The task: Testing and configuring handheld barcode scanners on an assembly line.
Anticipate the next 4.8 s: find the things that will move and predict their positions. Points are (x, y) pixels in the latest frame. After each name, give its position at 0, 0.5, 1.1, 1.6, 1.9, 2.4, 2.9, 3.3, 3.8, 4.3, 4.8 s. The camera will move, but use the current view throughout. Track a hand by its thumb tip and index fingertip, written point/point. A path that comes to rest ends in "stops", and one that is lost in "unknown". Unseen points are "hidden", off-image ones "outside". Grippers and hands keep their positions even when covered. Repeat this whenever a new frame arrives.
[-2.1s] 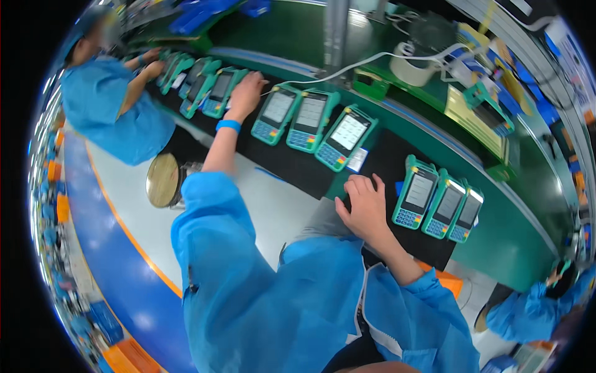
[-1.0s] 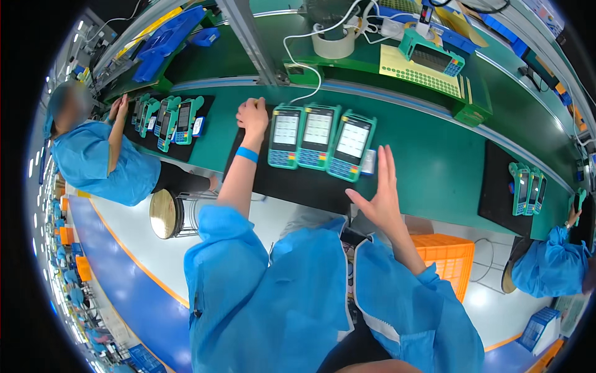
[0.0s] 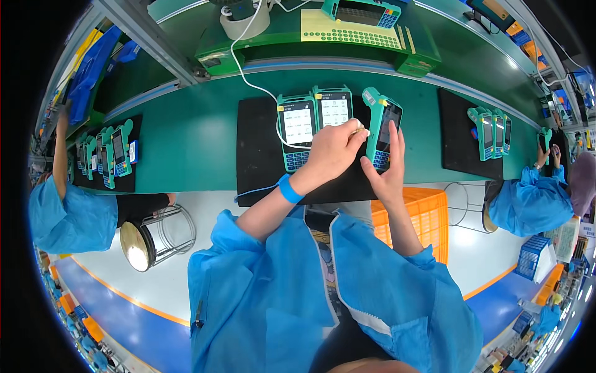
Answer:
white cable: (261, 90) (258, 94) (254, 90) (253, 93) (249, 92) (249, 91) (236, 101) (240, 95) (247, 81) (250, 73) (259, 70)
left hand: (364, 133)/(358, 136) (369, 139)/(363, 143) (372, 144)/(362, 148) (375, 148)/(366, 152) (374, 145)/(365, 148) (377, 143)/(366, 148) (390, 141)/(381, 142) (382, 143)/(372, 145) (367, 140)/(355, 143) (333, 130)/(332, 143) (315, 145)/(321, 151)
right hand: (363, 161)/(393, 125) (364, 163)/(393, 127) (379, 154)/(392, 124) (330, 53)/(330, 44) (328, 52)/(330, 45) (340, 57)/(342, 52) (379, 100)/(378, 97) (385, 89)/(389, 74) (366, 156)/(389, 121) (372, 149)/(397, 119) (377, 145)/(411, 115)

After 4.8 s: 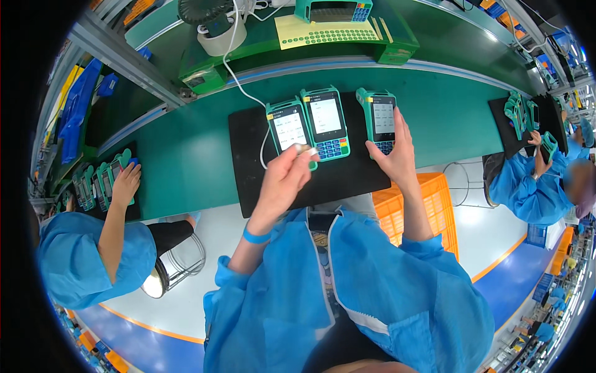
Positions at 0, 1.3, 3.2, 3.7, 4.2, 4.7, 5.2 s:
green handheld terminal: (381, 121) (389, 113) (390, 137) stops
green handheld terminal: (326, 123) (326, 123) (346, 143) (350, 143) (358, 136) (342, 146) (341, 144)
white cable: (242, 90) (231, 90) (243, 101) (247, 106) (246, 112) (259, 107) (253, 115)
left hand: (309, 155)/(316, 160) (355, 138)/(355, 147) (334, 160)/(326, 167) (355, 154)/(344, 160) (370, 147)/(360, 150) (340, 161)/(331, 167) (264, 174)/(260, 177)
right hand: (370, 144)/(400, 109) (375, 143)/(404, 104) (316, 52)/(317, 45) (327, 80)/(327, 74) (347, 103)/(347, 97) (353, 153)/(367, 111) (339, 167)/(353, 126)

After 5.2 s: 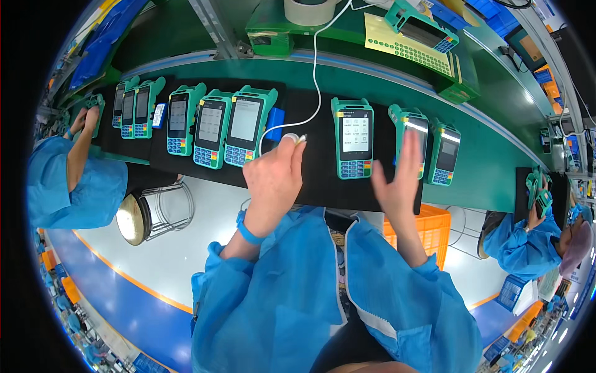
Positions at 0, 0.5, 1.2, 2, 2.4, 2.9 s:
green handheld terminal: (354, 138) (359, 141) (361, 138) (373, 145) (371, 142) (362, 136)
white cable: (316, 82) (300, 77) (298, 70) (311, 80) (309, 78) (318, 74)
left hand: (306, 146)/(299, 148) (336, 153)/(331, 161) (340, 152)/(331, 161) (373, 152)/(363, 155) (370, 151)/(359, 152) (340, 151)/(332, 157)
right hand: (376, 165)/(408, 132) (340, 172)/(377, 132) (398, 55)/(402, 45) (363, 104)/(363, 99) (362, 103)/(369, 87) (344, 164)/(379, 124)

